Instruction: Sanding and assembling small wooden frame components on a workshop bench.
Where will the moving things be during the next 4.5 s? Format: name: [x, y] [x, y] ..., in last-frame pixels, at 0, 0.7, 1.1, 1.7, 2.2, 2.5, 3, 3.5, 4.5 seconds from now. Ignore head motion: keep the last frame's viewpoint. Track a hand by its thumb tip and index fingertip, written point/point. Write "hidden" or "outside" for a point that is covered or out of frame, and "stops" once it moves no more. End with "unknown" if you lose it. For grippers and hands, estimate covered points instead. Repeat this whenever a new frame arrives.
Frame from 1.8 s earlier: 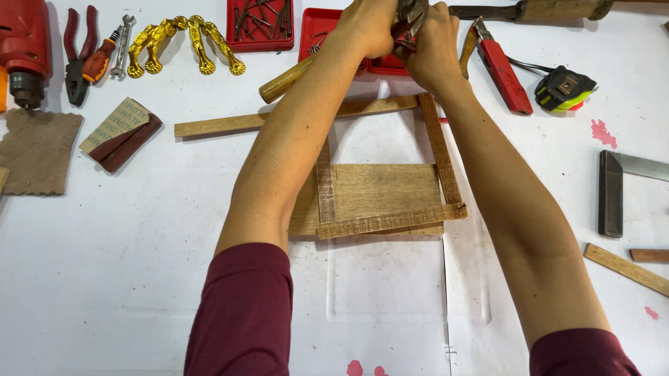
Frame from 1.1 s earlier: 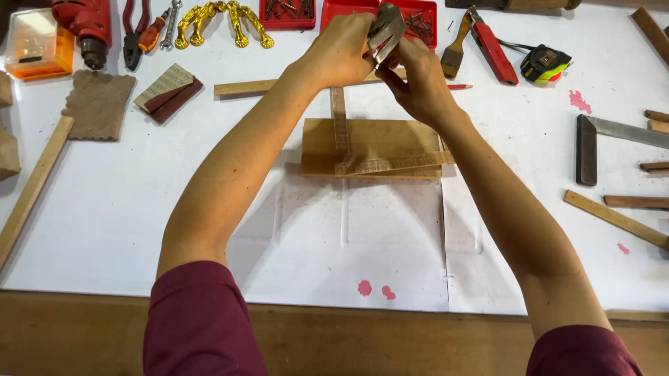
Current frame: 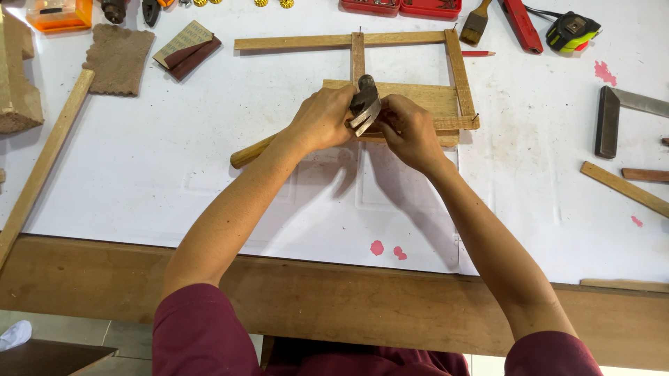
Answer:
claw hammer with wooden handle: [322, 120] [320, 124] [313, 129] [311, 130] [314, 133] [316, 131] [313, 137] [316, 131] [317, 137]
left hand: [354, 132]/[351, 111] [347, 127]/[348, 112] [354, 112]/[345, 117] [353, 113]/[335, 133] [357, 116]/[342, 130] [361, 113]/[347, 117] [358, 121]/[343, 121] [359, 112]/[345, 112] [362, 125]/[348, 117]
right hand: [378, 123]/[379, 111] [371, 121]/[373, 113] [368, 119]/[370, 112] [368, 120]/[377, 104] [368, 124]/[382, 105] [365, 124]/[383, 105] [363, 124]/[381, 103] [364, 126]/[381, 96] [365, 129]/[386, 85]

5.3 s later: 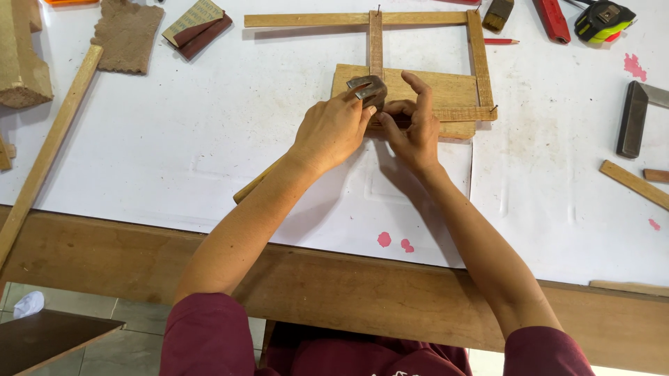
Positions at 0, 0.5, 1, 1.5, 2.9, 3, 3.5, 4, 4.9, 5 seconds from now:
claw hammer with wooden handle: [326, 125] [328, 126] [327, 128] [328, 129] [258, 98] [243, 77] outside outside outside outside
left hand: [370, 108]/[358, 110] [375, 112]/[359, 113] [375, 116]/[360, 113] [373, 117]/[361, 112] [301, 89]/[300, 67] [286, 72]/[288, 44] outside outside outside outside
right hand: [382, 114]/[407, 76] [382, 114]/[401, 84] [381, 116]/[398, 86] [379, 115]/[398, 85] [324, 86]/[304, 49] [312, 75]/[291, 32] outside outside outside outside

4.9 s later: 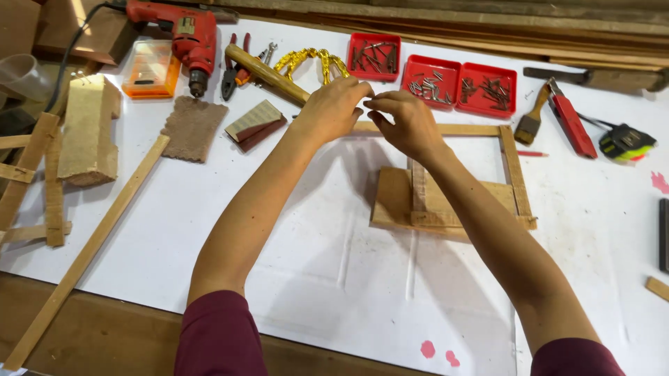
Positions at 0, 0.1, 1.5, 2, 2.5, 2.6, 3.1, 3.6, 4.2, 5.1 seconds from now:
wooden frame with one long rail: [452, 172] [452, 172] [460, 154] [459, 146] [457, 148] [451, 142] [490, 141] [482, 142] [466, 139] [239, 174]
small nail: hidden hidden hidden hidden hidden hidden hidden hidden [412, 218] [234, 270]
left hand: [358, 113]/[366, 96] [388, 130]/[393, 114] [430, 160]/[419, 128] [421, 165]/[408, 133] [415, 176]/[404, 153] [417, 174]/[405, 152] [433, 203]/[431, 189] [431, 200]/[428, 187] [412, 198]/[410, 186] [221, 256]/[211, 250]
right hand: [373, 117]/[367, 105] [398, 130]/[395, 118] [533, 178]/[567, 149] [533, 168]/[569, 139] [525, 181]/[569, 163] [456, 214]/[490, 189] [436, 229]/[442, 209] [433, 222]/[440, 207] [415, 228]/[431, 196] [321, 191]/[323, 154]

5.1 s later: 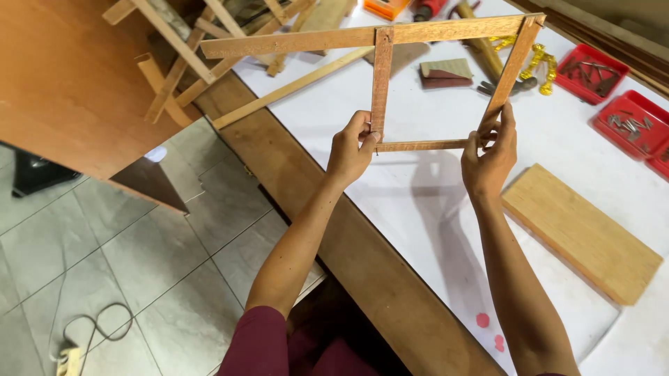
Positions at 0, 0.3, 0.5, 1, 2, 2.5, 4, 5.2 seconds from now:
wooden frame with one long rail: [423, 86] [327, 77] [287, 62] outside outside outside outside hidden
small nail: [376, 150] [313, 147] hidden hidden hidden hidden hidden hidden
left hand: [378, 133]/[375, 123] [310, 130]/[305, 123] [281, 118]/[272, 108] [222, 47]/[212, 36] [212, 31]/[197, 19] [217, 39]/[192, 21] [405, 104]/[411, 83] [660, 288]/outside
right hand: [477, 135]/[510, 100] [399, 110]/[410, 71] [365, 91]/[368, 55] [303, 11]/outside [278, 5]/outside [280, 7]/outside [406, 115]/[418, 80] [654, 299]/outside

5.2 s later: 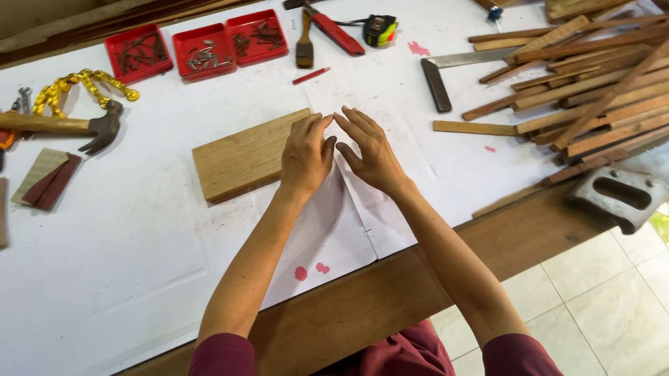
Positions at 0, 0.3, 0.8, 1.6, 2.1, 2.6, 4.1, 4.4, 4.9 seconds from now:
short brown wooden strip: hidden hidden hidden hidden hidden hidden [484, 81] [567, 80] [578, 83]
long wooden strip: [612, 94] [612, 94] [612, 94] [612, 94] [623, 101] [637, 75] [658, 60] stops
short pale wooden strip: hidden hidden hidden hidden [590, 70] [600, 70] hidden [588, 47] [588, 47]
left hand: [332, 140]/[330, 118] [394, 134]/[399, 111] [519, 114]/[536, 93] [569, 100]/[570, 79] [580, 69]/[596, 63] [580, 120]/[607, 72] [539, 77]/[542, 75] [559, 74]/[556, 77] [591, 73]/[584, 91]
right hand: [339, 148]/[335, 112] [403, 142]/[407, 107] [526, 124]/[545, 89] [611, 118]/[620, 95] [655, 112]/[639, 102] [647, 120]/[639, 74] [593, 100]/[592, 86] [601, 100]/[632, 67] [614, 88]/[634, 52]

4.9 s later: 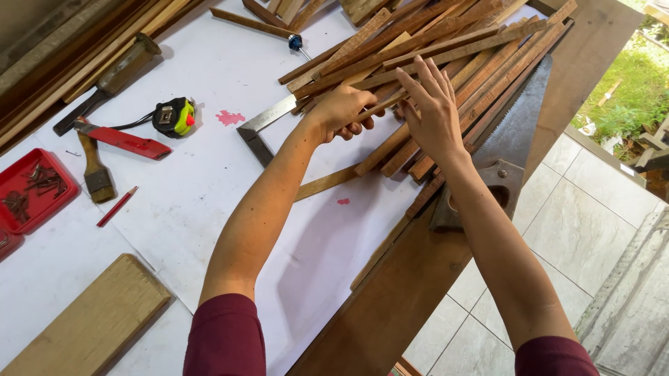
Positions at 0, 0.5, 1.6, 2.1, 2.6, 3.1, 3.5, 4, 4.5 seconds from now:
short brown wooden strip: [371, 111] [313, 133] [54, 313] outside outside outside outside outside outside
left hand: [375, 100]/[379, 116] [302, 129]/[290, 133] [67, 323]/[37, 315] outside outside outside outside outside outside
right hand: [405, 103]/[400, 69] [326, 143]/[313, 118] [74, 314]/[39, 311] outside outside outside outside outside outside

